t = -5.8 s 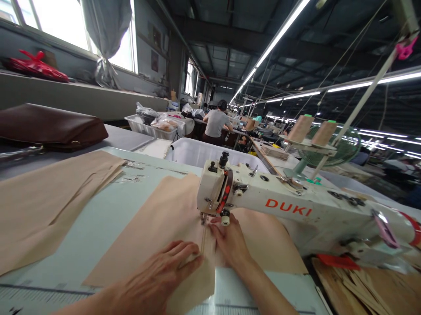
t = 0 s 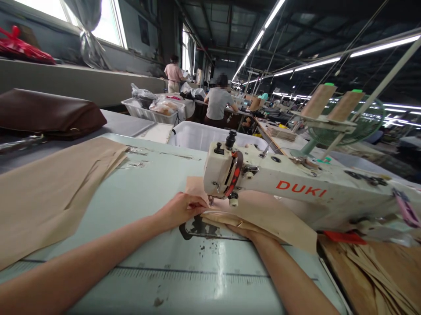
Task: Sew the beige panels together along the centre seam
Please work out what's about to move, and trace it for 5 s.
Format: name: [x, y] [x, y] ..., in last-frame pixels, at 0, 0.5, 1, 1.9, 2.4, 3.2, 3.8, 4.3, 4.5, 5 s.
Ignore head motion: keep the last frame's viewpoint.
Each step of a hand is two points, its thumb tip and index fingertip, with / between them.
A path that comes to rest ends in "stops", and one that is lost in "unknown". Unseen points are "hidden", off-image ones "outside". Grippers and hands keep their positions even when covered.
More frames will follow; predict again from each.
beige fabric panel assembly with zipper: [247, 214] [247, 215] [248, 221] [243, 207] [243, 207] [241, 206] [241, 205] [241, 204] [265, 247] [256, 283]
left hand: [205, 208]/[208, 211] [205, 210]/[207, 213] [200, 243]/[210, 223] [204, 246]/[213, 209] [205, 246]/[213, 209] [204, 245]/[214, 213] [206, 244]/[219, 209] [205, 238]/[215, 211] [188, 314]/[198, 292] outside

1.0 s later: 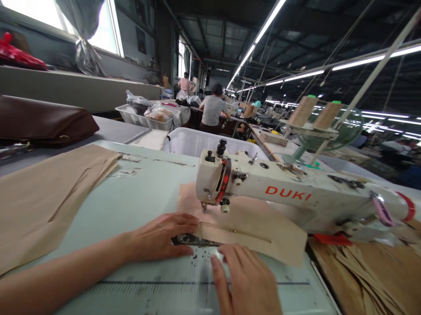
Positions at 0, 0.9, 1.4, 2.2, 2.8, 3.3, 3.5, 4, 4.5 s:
beige fabric panel assembly with zipper: [240, 227] [235, 214] [235, 213] [234, 213] [233, 212] [234, 210] [257, 254] [248, 292] [244, 298]
left hand: [192, 253]/[203, 231] [196, 256]/[206, 217] [197, 256]/[206, 217] [196, 255]/[207, 221] [199, 253]/[211, 217] [198, 248]/[208, 219] outside/[190, 307] outside outside
right hand: [218, 255]/[220, 253] [291, 142]/[303, 158] unknown

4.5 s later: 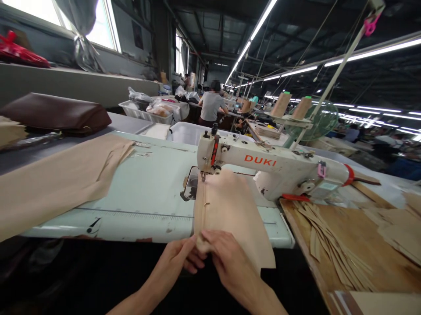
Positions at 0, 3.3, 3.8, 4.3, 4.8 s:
beige fabric panel assembly with zipper: [227, 217] [225, 198] [223, 197] [220, 201] [222, 196]
left hand: [198, 236]/[204, 254] [199, 221]/[206, 210] [195, 210]/[208, 200] [192, 213]/[207, 204] [194, 207]/[210, 197]
right hand: [212, 259]/[200, 235] [209, 201]/[199, 191] [210, 186]/[207, 182] unknown

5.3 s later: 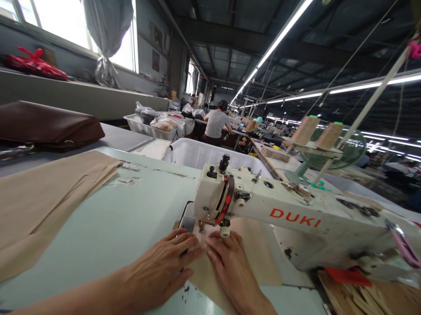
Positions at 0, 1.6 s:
beige fabric panel assembly with zipper: [230, 254] [213, 274]
left hand: [189, 270]/[210, 254] [184, 246]/[200, 245]
right hand: [210, 252]/[201, 242] [217, 246]/[218, 233]

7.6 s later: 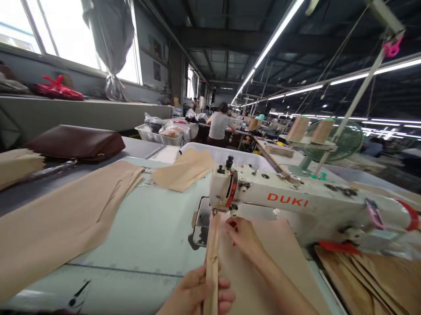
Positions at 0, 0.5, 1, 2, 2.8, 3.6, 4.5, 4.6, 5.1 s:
beige lining panel with zipper: [257, 262] [254, 272] [258, 254] [267, 280] [267, 276] [270, 284] [266, 285] [266, 282] [264, 262]
beige panel with zipper slot: [69, 219] [69, 219] [69, 219] [167, 270] [182, 255] [178, 265] [174, 271] [174, 268] [181, 245]
right hand: [223, 223]/[222, 230] [217, 254]/[209, 244] [216, 254]/[208, 242] [216, 258]/[209, 241] [216, 267]/[211, 246] [221, 257]/[210, 241] [221, 256]/[210, 239] [221, 256]/[211, 239] [221, 238]/[214, 224]

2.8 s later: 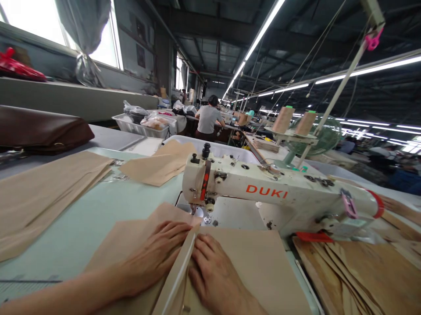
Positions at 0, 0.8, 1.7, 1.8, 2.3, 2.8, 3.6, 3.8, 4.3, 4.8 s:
beige lining panel with zipper: [243, 273] [246, 281] [242, 283] [242, 280] [243, 257] [243, 243] [247, 277] [247, 277] [247, 291] [249, 282]
beige panel with zipper slot: [141, 258] [134, 271] [128, 279] [129, 275] [143, 246] [148, 231] [130, 287] [126, 288] outside hidden
left hand: [184, 248]/[199, 233] [185, 250]/[191, 224] [183, 256]/[192, 233] [184, 256]/[193, 232] [186, 251]/[197, 224] [183, 249]/[196, 218] outside/[185, 265] outside outside/[168, 292] outside
right hand: [189, 267]/[185, 244] [196, 255]/[185, 238] [196, 254]/[185, 236] [196, 254]/[185, 236] [199, 234]/[191, 220] [201, 233]/[192, 217] [211, 273]/[206, 276] outside outside outside

